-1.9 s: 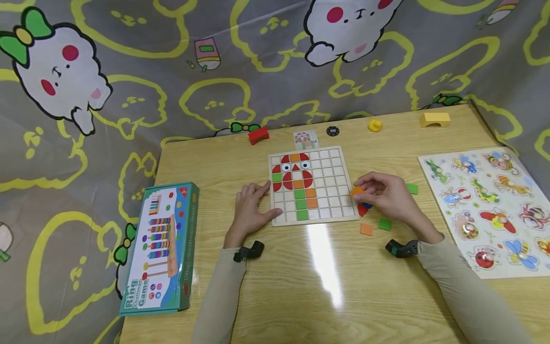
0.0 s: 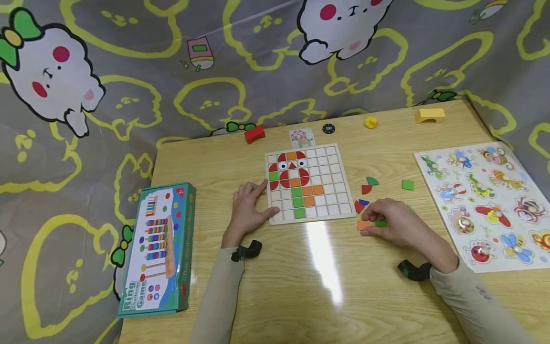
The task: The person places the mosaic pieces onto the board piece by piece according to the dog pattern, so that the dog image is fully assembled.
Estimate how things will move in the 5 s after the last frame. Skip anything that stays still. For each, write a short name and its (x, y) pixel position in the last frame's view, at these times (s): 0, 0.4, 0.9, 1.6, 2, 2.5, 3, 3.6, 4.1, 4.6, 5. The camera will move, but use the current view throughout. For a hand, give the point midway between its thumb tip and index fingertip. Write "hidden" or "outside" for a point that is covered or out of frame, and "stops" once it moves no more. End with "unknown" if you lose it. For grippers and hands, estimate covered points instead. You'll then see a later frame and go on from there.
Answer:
orange square tile: (363, 226) (359, 214) (324, 201) (319, 200) stops
dark green quarter-circle tile: (372, 181) (372, 181) (372, 181) (372, 181) (372, 181) (371, 181) (367, 179) (336, 178) (328, 186) stops
right hand: (370, 227) (366, 211) (332, 202) (327, 200) (348, 187) (378, 182) (373, 180) (343, 179) (335, 187) (341, 184) (398, 178)

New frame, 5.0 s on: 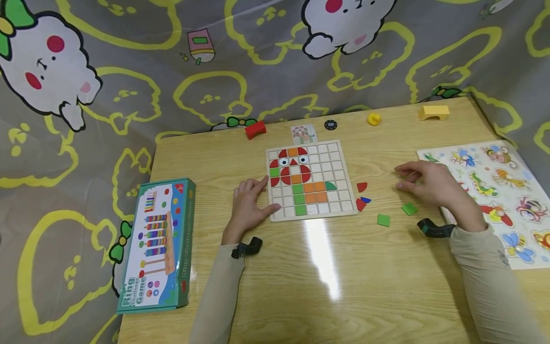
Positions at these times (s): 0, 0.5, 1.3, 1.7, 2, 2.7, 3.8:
green square tile: (410, 182) (410, 182) (342, 186) (335, 192) stops
right hand: (401, 176) (412, 182) (353, 181) (343, 189) (341, 196) (354, 192) (408, 201)

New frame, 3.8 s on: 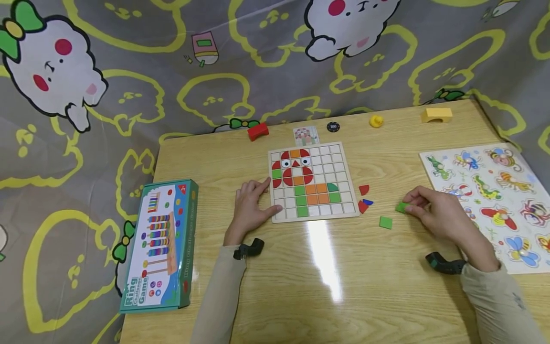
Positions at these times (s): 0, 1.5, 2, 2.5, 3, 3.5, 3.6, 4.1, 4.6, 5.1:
green square tile: (402, 206) (337, 208) stops
green square tile: (386, 222) (386, 222) (386, 219) (383, 205) (383, 205) (383, 205) (383, 205) hidden hidden hidden
red quarter-circle tile: (363, 189) (363, 189) (363, 189) (363, 189) (367, 189) (362, 184) (361, 180) (339, 158) (316, 157) (314, 158)
right hand: (411, 203) (368, 199) (390, 217) (380, 189) (370, 191) (365, 185) (365, 181) (345, 156) (320, 153) (323, 156)

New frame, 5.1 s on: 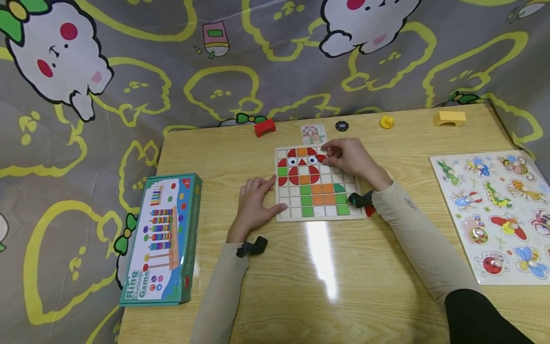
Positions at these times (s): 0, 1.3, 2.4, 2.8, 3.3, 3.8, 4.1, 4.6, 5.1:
green square tile: hidden hidden (397, 209) (382, 184) (339, 167) (326, 168) stops
right hand: (331, 156) (331, 159) (402, 210) (392, 184) (348, 167) (334, 168) (336, 170) (374, 189) (376, 208)

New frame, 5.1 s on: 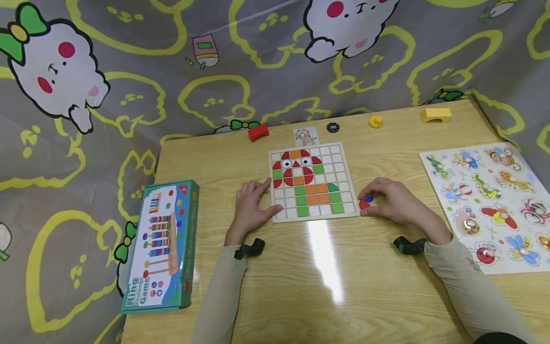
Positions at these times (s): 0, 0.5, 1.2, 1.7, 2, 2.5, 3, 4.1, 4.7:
red quarter-circle tile: (363, 204) (366, 194) (347, 172) (319, 176) stops
small blue tile: (369, 199) (376, 192) hidden hidden hidden hidden hidden (376, 195) (371, 183)
right hand: (367, 205) (373, 195) (357, 169) (327, 173) (329, 175) (327, 175) (328, 174) (383, 194) (376, 185)

